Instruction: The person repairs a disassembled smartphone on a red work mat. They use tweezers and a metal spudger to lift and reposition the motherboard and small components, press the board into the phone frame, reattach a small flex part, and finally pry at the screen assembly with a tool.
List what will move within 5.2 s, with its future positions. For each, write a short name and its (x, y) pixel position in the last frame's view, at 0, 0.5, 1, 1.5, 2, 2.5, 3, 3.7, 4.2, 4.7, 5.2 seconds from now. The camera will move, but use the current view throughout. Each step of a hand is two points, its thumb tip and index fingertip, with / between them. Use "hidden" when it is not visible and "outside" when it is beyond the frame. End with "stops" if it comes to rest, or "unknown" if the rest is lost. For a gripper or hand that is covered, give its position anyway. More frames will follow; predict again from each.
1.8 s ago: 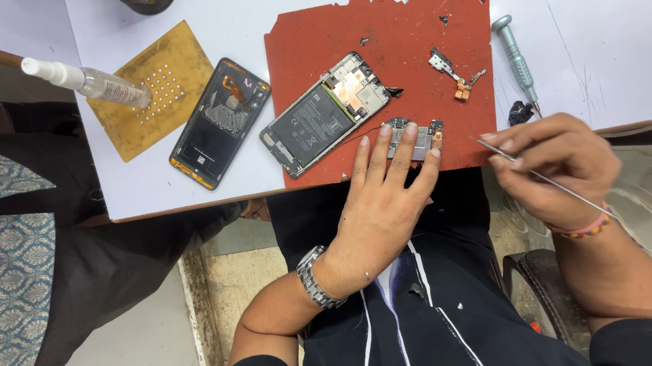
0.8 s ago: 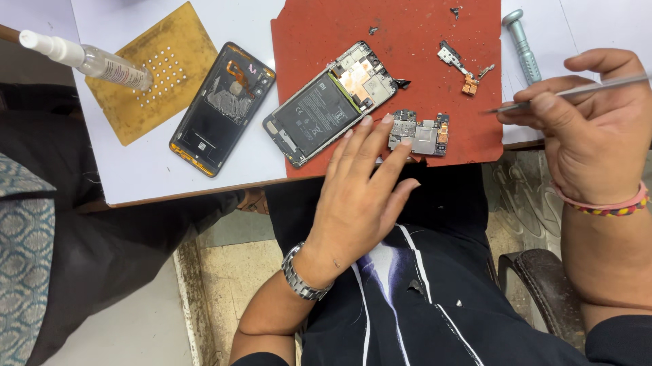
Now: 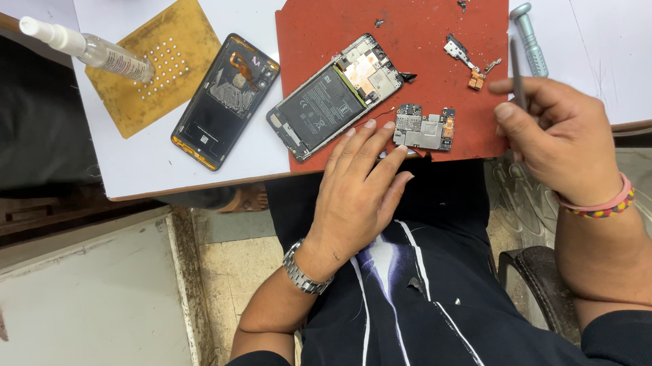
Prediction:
flat metal spudger: (519, 86) (509, 68) (508, 60) stops
phone motherboard: (424, 128) (424, 128) (424, 128) (432, 143) (426, 140) (426, 132) (428, 131) (426, 134) (423, 135) stops
small copper flex camera module: (476, 80) (476, 80) (476, 80) (476, 80) (476, 80) (476, 80) (474, 81) (439, 123) (436, 123) stops
left hand: (408, 179)/(402, 148) (416, 169)/(413, 133) (428, 170)/(421, 125) (432, 167)/(429, 139) (404, 150)/(413, 138) (424, 171)/(416, 124) (425, 168)/(412, 130) (422, 170)/(412, 132) (420, 171)/(411, 132) (419, 170)/(409, 133) (413, 168)/(404, 131)
right hand: (503, 111)/(495, 95) (500, 91)/(519, 63) (503, 83)/(509, 68) (452, 175)/(458, 134) (456, 163)/(456, 125) (446, 146)/(445, 111) (464, 94)/(481, 80) (445, 133)/(442, 116) (450, 136)/(436, 119) (450, 139)/(432, 119) (445, 138)/(424, 117)

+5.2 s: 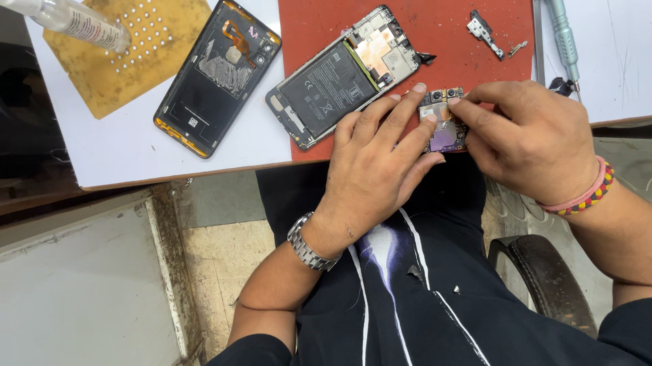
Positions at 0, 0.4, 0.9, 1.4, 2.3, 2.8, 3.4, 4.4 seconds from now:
phone motherboard: (443, 121) (442, 120) (445, 122) (449, 123) (454, 134) (470, 142) (477, 165) (468, 124)
small copper flex camera module: (454, 106) (454, 106) (457, 107) (461, 109) (468, 115) (472, 126) (486, 151) (473, 107)
left hand: (437, 159)/(430, 118) (440, 159)/(432, 120) (440, 161)/(432, 120) (442, 162)/(435, 122) (440, 168)/(436, 124) (439, 154)/(448, 135) (453, 167)/(465, 155) (431, 152)/(445, 129)
right hand: (473, 126)/(455, 102) (475, 131)/(453, 108) (479, 133)/(457, 118) (486, 126)/(467, 109) (474, 157)/(474, 146) (481, 145)/(491, 137) (478, 166)/(481, 161) (462, 149)/(459, 139)

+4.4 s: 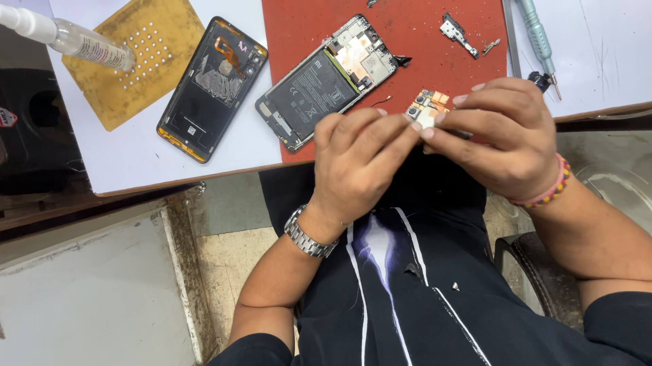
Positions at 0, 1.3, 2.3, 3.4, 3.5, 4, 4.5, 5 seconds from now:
phone motherboard: (436, 117) (424, 115) (431, 116) (485, 72) (496, 63) (436, 84) (417, 85) (416, 81)
small copper flex camera module: (439, 100) (429, 95) (433, 97) (501, 61) (514, 51) hidden hidden hidden
open phone frame with battery: (326, 83) (326, 83) (330, 80) (359, 97) (367, 100) (359, 102) stops
left hand: (404, 145)/(413, 122) outside/(551, 356) (358, 113)/(326, 35) (373, 139)/(359, 51) (380, 144)/(375, 56) (372, 137)/(357, 69) (370, 139)/(354, 81) (370, 139)/(356, 81)
right hand: (435, 142)/(428, 131) (443, 140)/(453, 124) (456, 152)/(419, 85) (482, 112)/(499, 43) (481, 106)/(505, 35) (438, 122)/(441, 64) (427, 123)/(418, 75) (436, 114)/(415, 68)

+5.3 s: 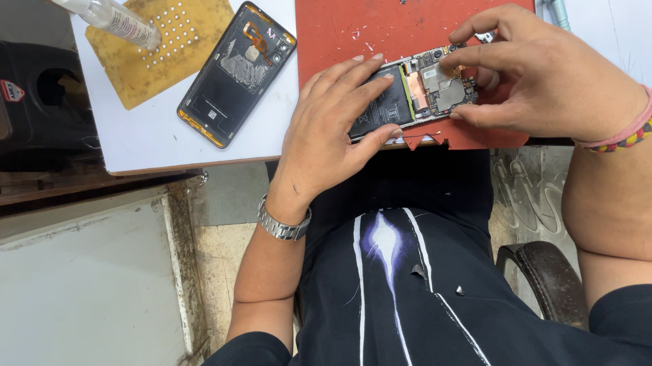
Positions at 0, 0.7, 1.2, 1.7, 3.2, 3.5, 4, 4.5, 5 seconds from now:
phone motherboard: (448, 82) (447, 82) (452, 81) (452, 81) (442, 88) (438, 89) (429, 88) (435, 86) (437, 87)
small copper flex camera module: (464, 70) hidden hidden (466, 67) hidden hidden (445, 74) (450, 73) (452, 73)
left hand: (396, 133)/(386, 77) (426, 129)/(427, 94) (428, 126)/(423, 99) (429, 129)/(426, 105) (424, 134)/(431, 88) (424, 135)/(428, 89) (426, 136)/(433, 81) (429, 130)/(423, 75) (429, 132)/(416, 53)
right hand: (465, 113)/(450, 67) (463, 115)/(463, 75) (465, 116)/(473, 82) (467, 115)/(475, 82) (458, 121)/(458, 79) (455, 115)/(457, 77) (457, 110)/(461, 71) (468, 93)/(462, 59) (460, 110)/(463, 55)

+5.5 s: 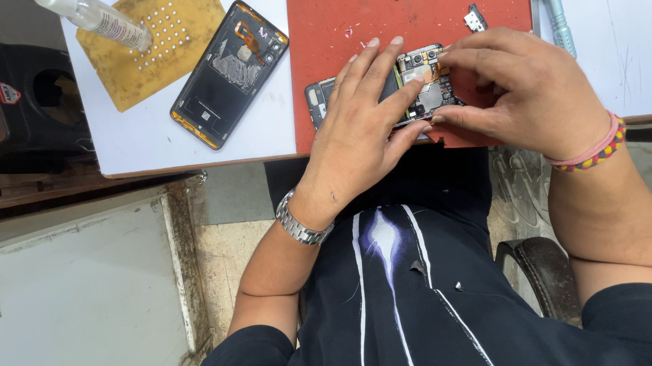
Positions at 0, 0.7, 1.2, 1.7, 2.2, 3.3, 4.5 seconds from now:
left hand: (425, 128)/(426, 75) (426, 126)/(422, 76) (427, 125)/(421, 76) (427, 128)/(401, 61) (428, 132)/(398, 65) (410, 146)/(417, 96) (408, 146)/(413, 101)
right hand: (440, 115)/(444, 60) (441, 115)/(450, 71) (438, 116)/(451, 73) (434, 114)/(447, 68) (433, 115)/(447, 70) (437, 112)/(448, 70) (443, 124)/(426, 112)

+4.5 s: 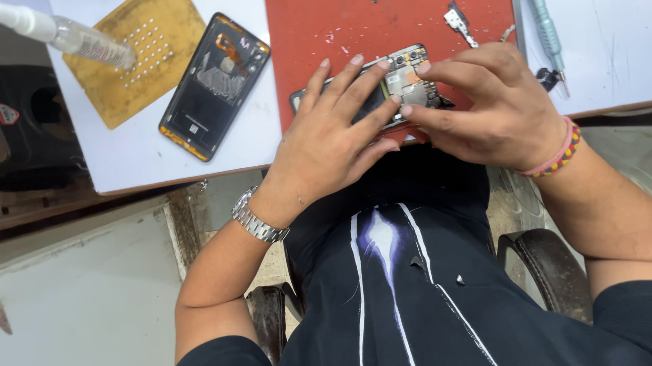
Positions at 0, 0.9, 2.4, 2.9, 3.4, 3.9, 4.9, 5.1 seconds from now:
small silver and black bracket: (458, 23) (458, 23) (458, 23) (458, 23) (452, 26) (453, 58) (451, 41) (451, 41)
light blue precision screwdriver: (548, 33) (548, 33) (548, 33) (540, 20) hidden hidden (587, 30) (587, 30)
left hand: (394, 146)/(395, 100) (393, 142)/(387, 102) (396, 141)/(385, 69) (405, 148)/(381, 72) (404, 148)/(383, 73) (401, 147)/(382, 73) (409, 146)/(401, 74) (409, 145)/(401, 73)
right hand: (427, 122)/(407, 111) (422, 136)/(406, 123) (424, 105)/(424, 55) (521, 67)/(531, 36) (478, 56)/(477, 39) (475, 58)/(486, 52) (456, 78)/(431, 63) (448, 84)/(435, 64)

